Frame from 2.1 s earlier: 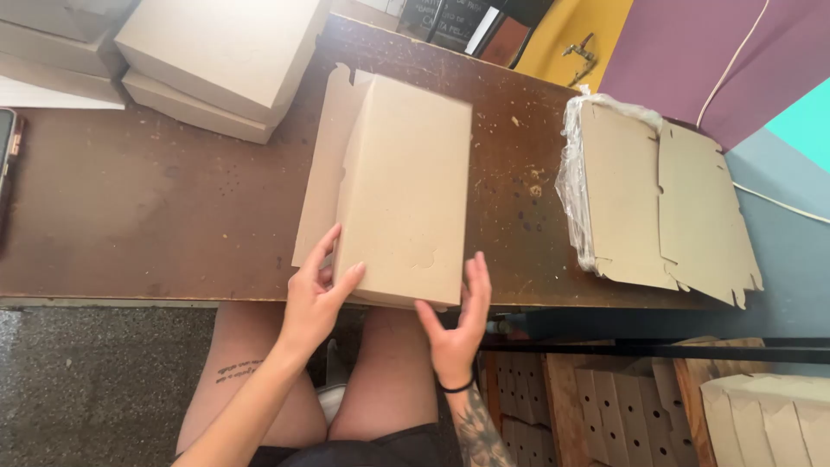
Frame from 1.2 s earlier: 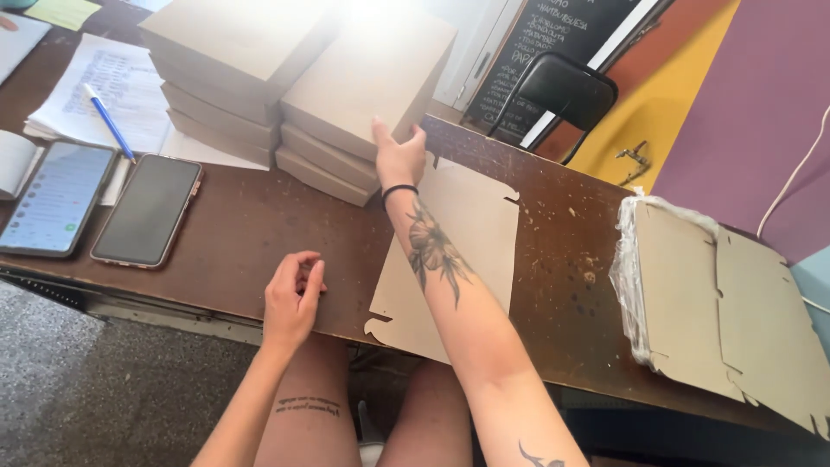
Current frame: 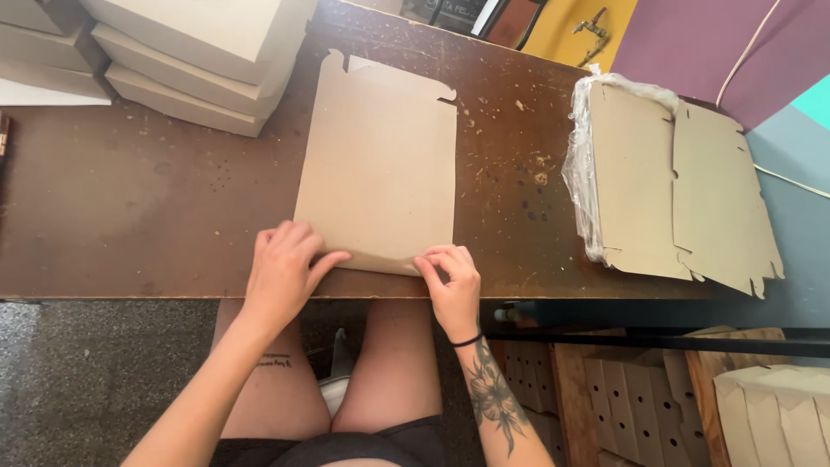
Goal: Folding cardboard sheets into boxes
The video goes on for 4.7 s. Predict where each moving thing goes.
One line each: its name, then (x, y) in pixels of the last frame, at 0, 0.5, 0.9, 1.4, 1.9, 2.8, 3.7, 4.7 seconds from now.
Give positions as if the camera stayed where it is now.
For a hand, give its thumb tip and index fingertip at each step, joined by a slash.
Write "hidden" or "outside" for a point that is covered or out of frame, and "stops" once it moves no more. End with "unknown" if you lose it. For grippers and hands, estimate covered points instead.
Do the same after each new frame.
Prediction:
cardboard tray blank: (380, 169) (380, 167) (374, 171) (374, 181) (341, 187) (389, 224) (365, 227) (309, 206)
left hand: (345, 259)/(319, 259) (336, 261)/(320, 251) (319, 276)/(320, 270) (313, 280)/(315, 295) (263, 305)/(278, 314) (365, 323)/(368, 326) (302, 294)/(277, 303) (357, 303)/(371, 274)
right hand: (415, 258)/(420, 269) (415, 275)/(427, 260) (411, 287)/(409, 279) (432, 305)/(421, 278) (410, 292)/(415, 293) (379, 357)/(373, 349) (431, 274)/(439, 277) (443, 277)/(449, 283)

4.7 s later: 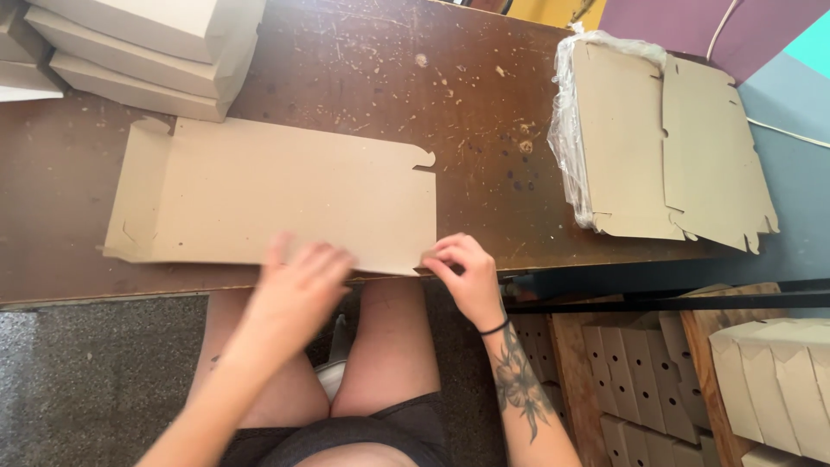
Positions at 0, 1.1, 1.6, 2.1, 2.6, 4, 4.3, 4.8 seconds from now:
cardboard tray blank: (279, 197) (386, 203) (360, 171) (347, 169) (350, 147) (341, 217) (341, 216) (331, 194)
left hand: (338, 294)/(350, 263) (320, 342)/(345, 299) (332, 277)/(299, 276) (311, 280)/(276, 279) (366, 282)/(367, 251) (286, 290)/(253, 293) (285, 282)/(253, 274) (320, 277)/(297, 293)
right hand: (425, 261)/(432, 266) (409, 314)/(402, 306) (379, 274)/(398, 264) (418, 300)/(419, 280) (427, 250)/(431, 249) (418, 262)/(431, 263) (413, 260)/(427, 250) (398, 269)/(393, 236)

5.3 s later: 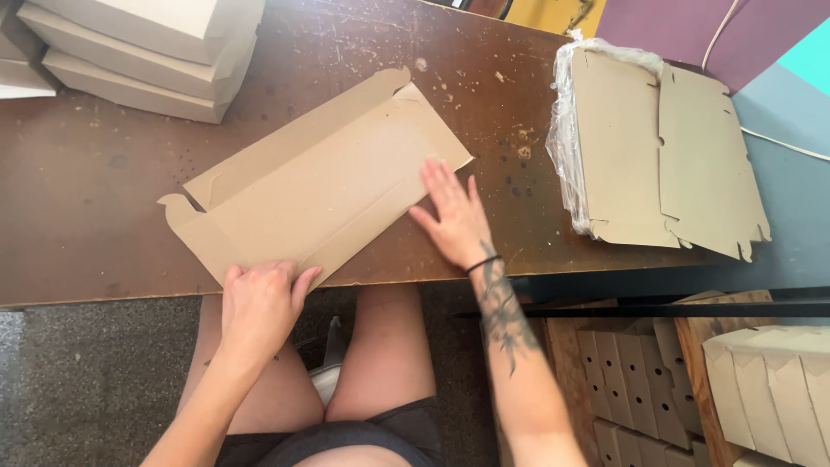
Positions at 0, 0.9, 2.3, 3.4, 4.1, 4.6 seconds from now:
cardboard tray blank: (322, 188) (361, 206) (369, 187) (368, 192) (350, 164) (365, 191)
left hand: (314, 274)/(291, 292) (350, 337)/(341, 335) (403, 341)/(421, 321) (456, 280)/(451, 278) (328, 271)/(328, 259) (394, 310)/(384, 310)
right hand: (407, 209)/(419, 167) (392, 325)/(389, 331) (415, 327)/(408, 307) (467, 287)/(468, 291) (448, 266)/(479, 216) (437, 295)/(430, 291)

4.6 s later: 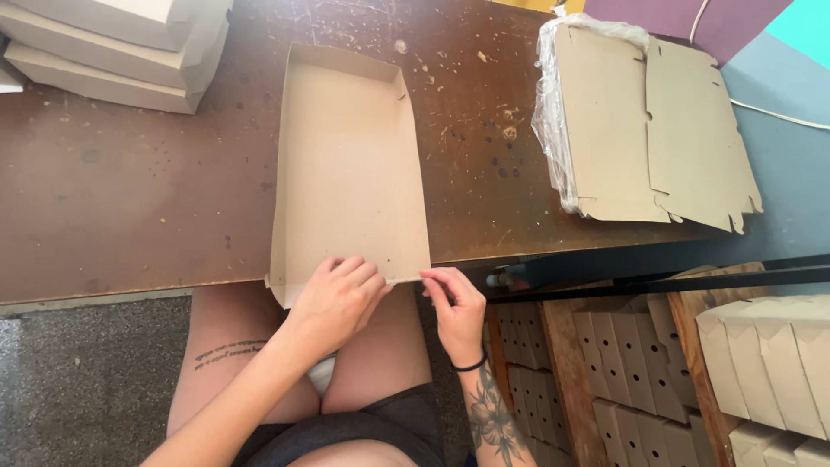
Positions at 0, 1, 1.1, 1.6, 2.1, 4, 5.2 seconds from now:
cardboard tray blank: (350, 175) (360, 155) (348, 151) (371, 180) (368, 179) hidden outside
cardboard lid blank with round notches: (700, 135) (700, 135) (700, 135) (700, 135) (700, 135) (715, 125) (308, 160)
left hand: (384, 293)/(375, 293) (318, 285)/(324, 268) (336, 281)/(344, 274) (421, 277)/(409, 278) (435, 265)/(423, 266) unknown
right hand: (427, 277)/(419, 273) (441, 247)/(434, 241) (436, 253)/(448, 221) (453, 293)/(450, 292) (464, 284)/(467, 284) (658, 167)/(655, 177) (319, 318)/(317, 252)

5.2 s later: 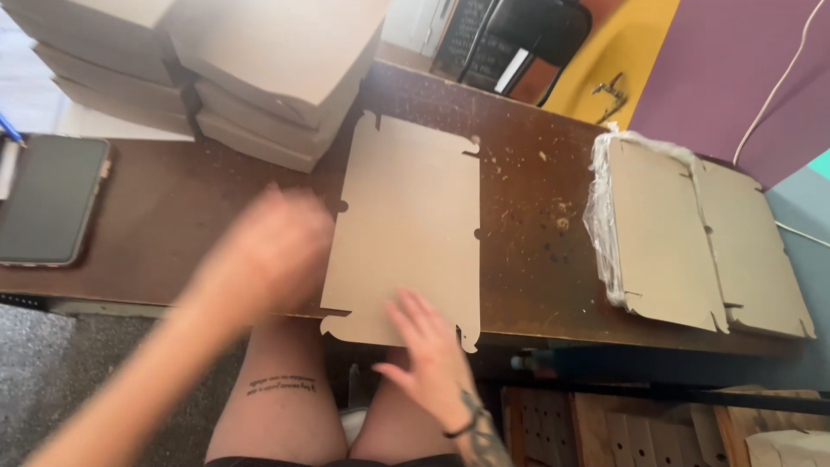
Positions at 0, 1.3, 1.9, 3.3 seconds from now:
cardboard lid blank with round notches: (406, 231) (421, 226) (432, 223) (413, 269)
left hand: (304, 258)/(330, 232) (362, 337)/(367, 330) (370, 339)/(371, 335) (311, 333)/(311, 321)
right hand: (376, 368)/(387, 307) (440, 332)/(437, 331) (477, 316)/(478, 317) (455, 349)/(457, 343)

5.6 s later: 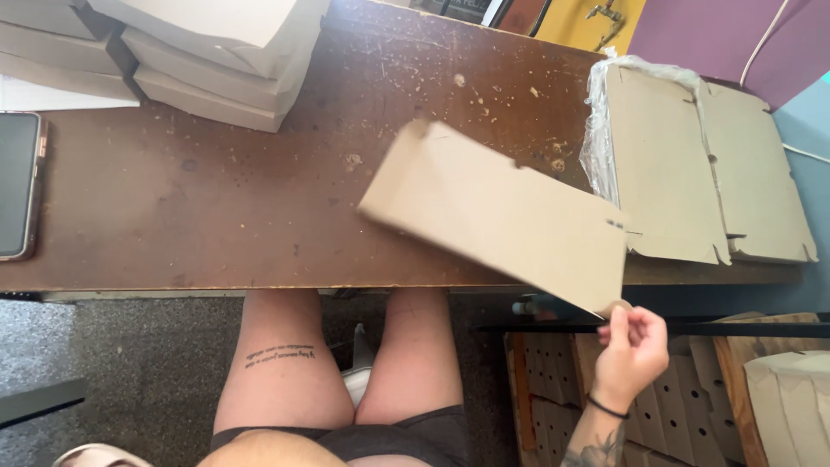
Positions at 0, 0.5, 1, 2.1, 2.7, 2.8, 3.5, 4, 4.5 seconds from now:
cardboard lid blank with round notches: (506, 218) (421, 182) (409, 179) (389, 178) (392, 211) (390, 217) (382, 203) (374, 196) (414, 220)
right hand: (616, 310)/(620, 311) (395, 335)/(391, 316) (430, 294)/(430, 286) (451, 298)/(451, 295) (485, 300)/(498, 274) (466, 307)/(483, 277) (451, 255)/(452, 253) (438, 230)/(442, 221) (430, 352)/(436, 332)

